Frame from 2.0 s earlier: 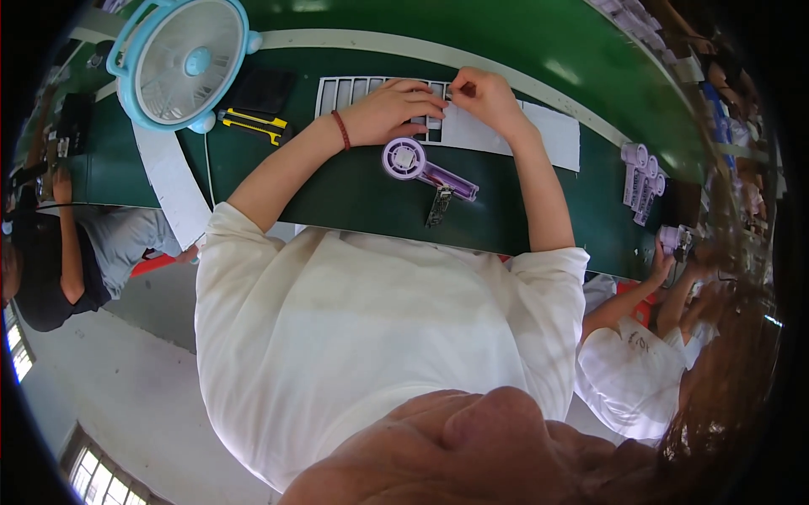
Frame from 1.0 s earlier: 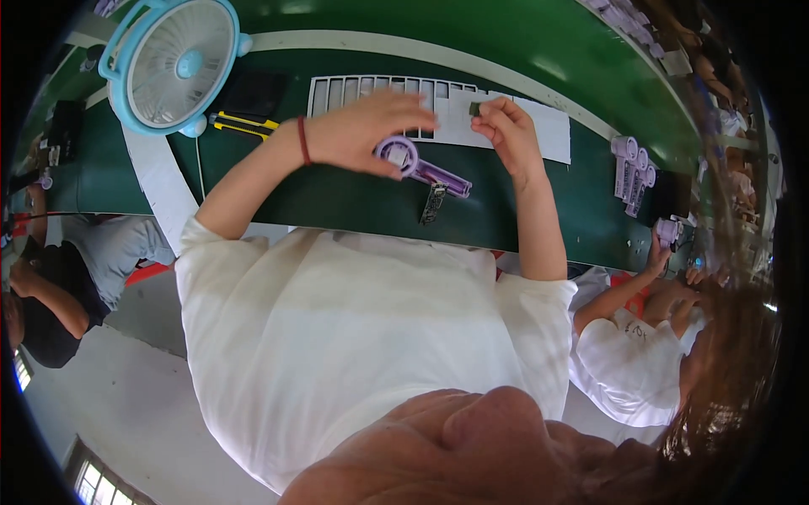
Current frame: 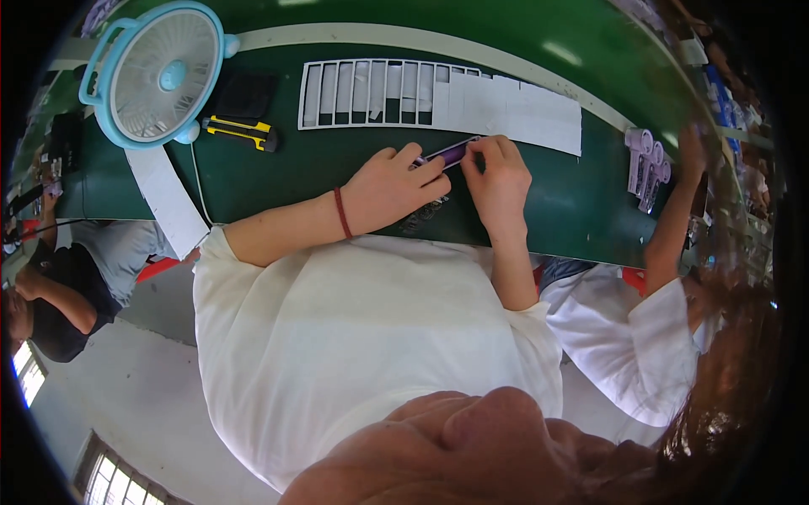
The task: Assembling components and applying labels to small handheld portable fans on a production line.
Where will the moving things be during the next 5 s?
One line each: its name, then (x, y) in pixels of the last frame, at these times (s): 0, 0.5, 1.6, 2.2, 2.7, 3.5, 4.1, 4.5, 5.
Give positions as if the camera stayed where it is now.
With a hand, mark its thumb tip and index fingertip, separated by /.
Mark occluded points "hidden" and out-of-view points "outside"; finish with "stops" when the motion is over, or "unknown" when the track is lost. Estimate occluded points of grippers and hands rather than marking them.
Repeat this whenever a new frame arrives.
purple handheld fan: (439, 158) (439, 158) (448, 157) (445, 176) (446, 175) (442, 173) (441, 183) (617, 130) (623, 143)
left hand: (421, 187)/(435, 184) (421, 187)/(433, 181) (430, 186)/(433, 173) (423, 182)/(429, 169) (417, 181)/(421, 176) (419, 181)/(440, 171) (426, 196)/(451, 156) (410, 138)/(426, 104) outside
right hand: (472, 151)/(478, 149) (481, 161)/(475, 147) (524, 99)/(526, 80) (484, 191)/(485, 166) (474, 198)/(477, 177) (461, 192)/(464, 163) (453, 199)/(463, 175) (605, 144)/(618, 149) (606, 146)/(631, 151)

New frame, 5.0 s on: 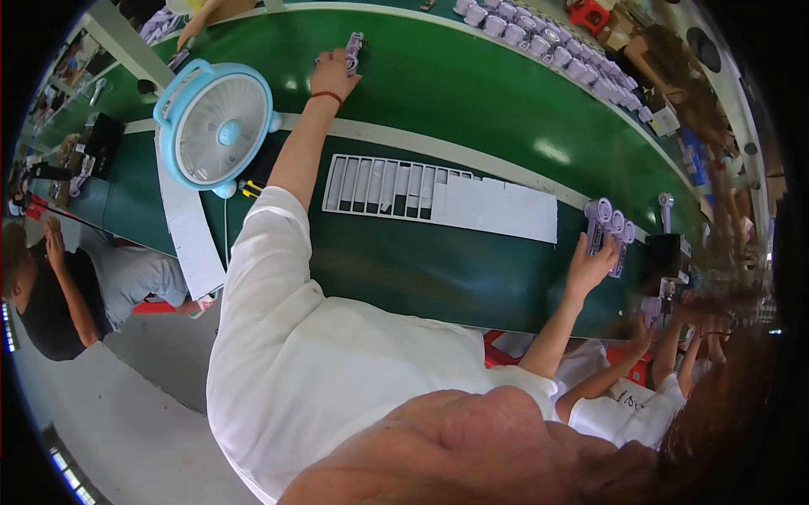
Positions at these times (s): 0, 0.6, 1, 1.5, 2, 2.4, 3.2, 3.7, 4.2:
purple handheld fan: (351, 56) (472, 260) (428, 261) (421, 240) (434, 236) (437, 242) (427, 253) (427, 253) (438, 250)
small black foam pad: hidden hidden hidden hidden hidden hidden hidden (469, 173) (463, 243)
left hand: (357, 78)/(336, 53) (442, 255)/(473, 226) (399, 271)/(436, 237) (401, 264)/(421, 237) (413, 264)/(433, 261) (420, 271)/(430, 265) (426, 217)/(433, 199) (423, 227)/(433, 201) (412, 276)/(432, 263)
right hand: (582, 229)/(605, 230) (459, 222)/(515, 178) (472, 261)/(478, 258) (437, 315)/(445, 294) (458, 238)/(454, 220) (450, 252)/(441, 230) (449, 181)/(447, 179) (469, 176)/(470, 176) (463, 249)/(469, 245)

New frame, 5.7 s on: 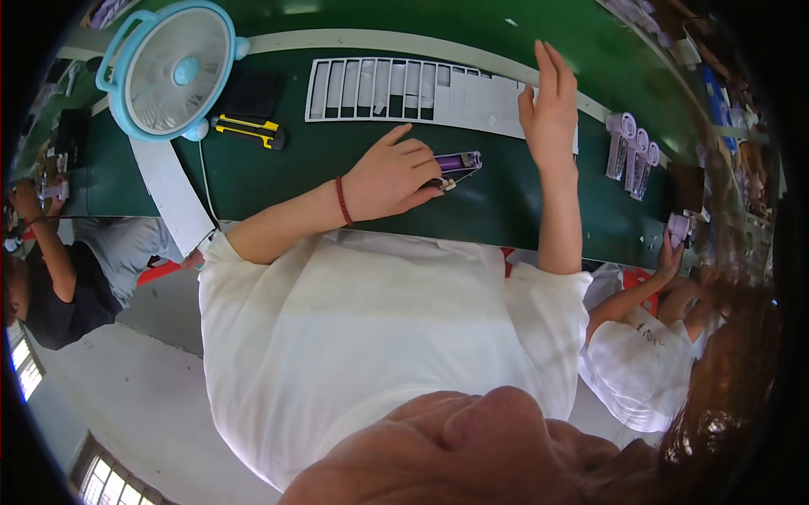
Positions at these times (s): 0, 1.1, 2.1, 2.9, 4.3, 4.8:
purple handheld fan: (619, 141) (619, 141) (619, 141) (619, 141) (618, 159) (628, 163)
purple handheld fan: (445, 165) (440, 172) (436, 170) (440, 172) (602, 117) (624, 132)
purple handheld fan: (636, 155) (636, 155) (636, 155) (636, 155) (638, 161) (656, 160)
left hand: (427, 195)/(435, 180) (419, 183)/(426, 172) (423, 181)/(438, 156) (419, 183)/(438, 172) (384, 145)/(398, 108) (381, 145)/(394, 107)
right hand: (527, 85)/(531, 58) (468, 194)/(464, 165) (453, 185)/(447, 162) (445, 198)/(455, 162) (580, 110)/(620, 103) (607, 129)/(641, 125)

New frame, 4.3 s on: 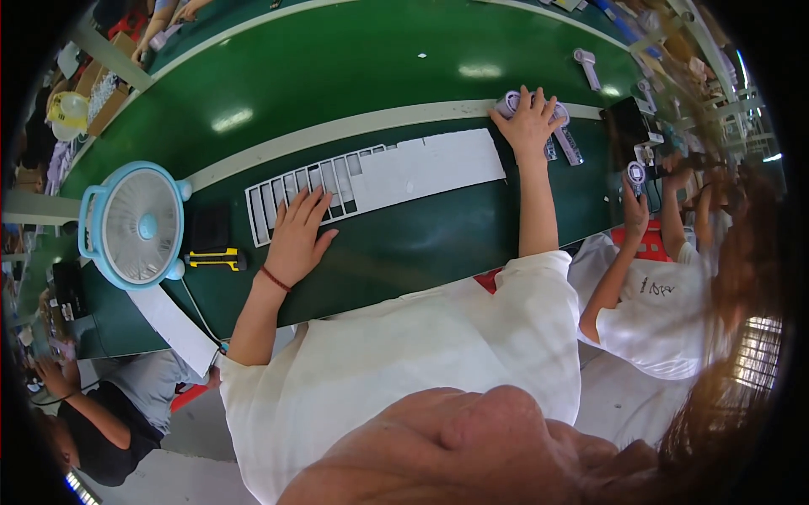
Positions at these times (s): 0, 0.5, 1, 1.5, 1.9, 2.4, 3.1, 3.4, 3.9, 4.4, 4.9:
purple handheld fan: (546, 139) (556, 138) (566, 137) (577, 136) stops
purple handheld fan: (514, 109) (543, 110) (566, 119) (565, 138) stops
purple handheld fan: hidden (157, 136) (157, 136) (236, 106) (370, 262) (364, 240) (375, 236) (371, 239) (371, 239) (371, 239) (385, 225)
purple handheld fan: (562, 130) (582, 117) (587, 127) (592, 139) stops
small black foam pad: hidden hidden hidden hidden hidden hidden hidden hidden hidden (362, 161) (410, 203)
left hand: (330, 232)/(328, 196) (328, 233)/(325, 197) (273, 148)/(254, 122) (247, 102)/(235, 92) (350, 279)/(380, 195) (362, 260)/(369, 248) (369, 255)/(371, 246) (354, 243)/(366, 222) (356, 221)/(360, 202) (355, 221)/(361, 199) (376, 259)/(382, 246)
right hand: (492, 113)/(524, 85) (527, 116)/(556, 92) (544, 114)/(577, 90) (411, 193)/(407, 150) (407, 186)/(409, 175) (415, 235)/(402, 216) (403, 237)/(395, 229) (382, 188)/(375, 183) (362, 175)/(361, 171) (368, 163)/(368, 160) (415, 212)/(418, 207)

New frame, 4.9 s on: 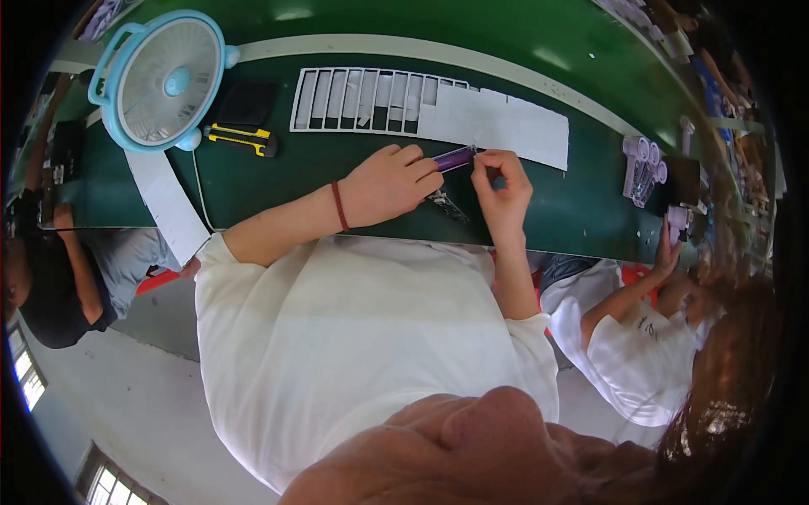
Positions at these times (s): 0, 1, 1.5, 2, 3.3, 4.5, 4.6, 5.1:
purple handheld fan: (442, 163) (439, 166) (440, 163) (435, 168) (435, 168) (528, 129) (596, 131) (620, 152)
left hand: (417, 194)/(430, 183) (422, 195)/(431, 187) (419, 187)/(425, 174) (417, 181)/(422, 168) (416, 180)/(433, 168) (398, 165)/(416, 127) (400, 171)/(420, 138) (406, 171)/(426, 140)
right hand: (476, 164)/(482, 160) (477, 165)/(477, 162) (523, 134)/(524, 111) (465, 194)/(466, 169) (444, 195)/(450, 169) (529, 164)/(546, 156) (587, 154)/(599, 156) (606, 167)/(624, 175)

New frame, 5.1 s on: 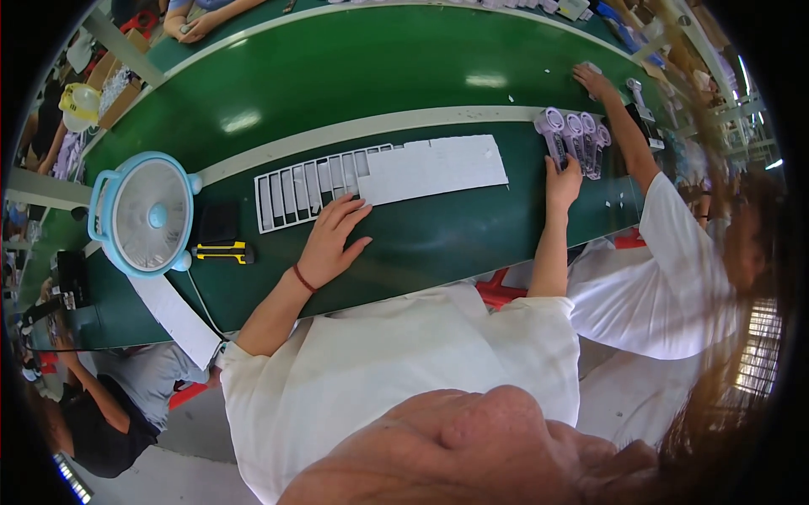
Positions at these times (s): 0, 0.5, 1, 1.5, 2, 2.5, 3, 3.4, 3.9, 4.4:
right hand: (547, 156)/(567, 154) (386, 225)/(381, 199) (385, 225)/(376, 201) (380, 221)/(373, 196) (374, 222)/(367, 195) (364, 226)/(357, 197) (366, 232)/(359, 202) unknown

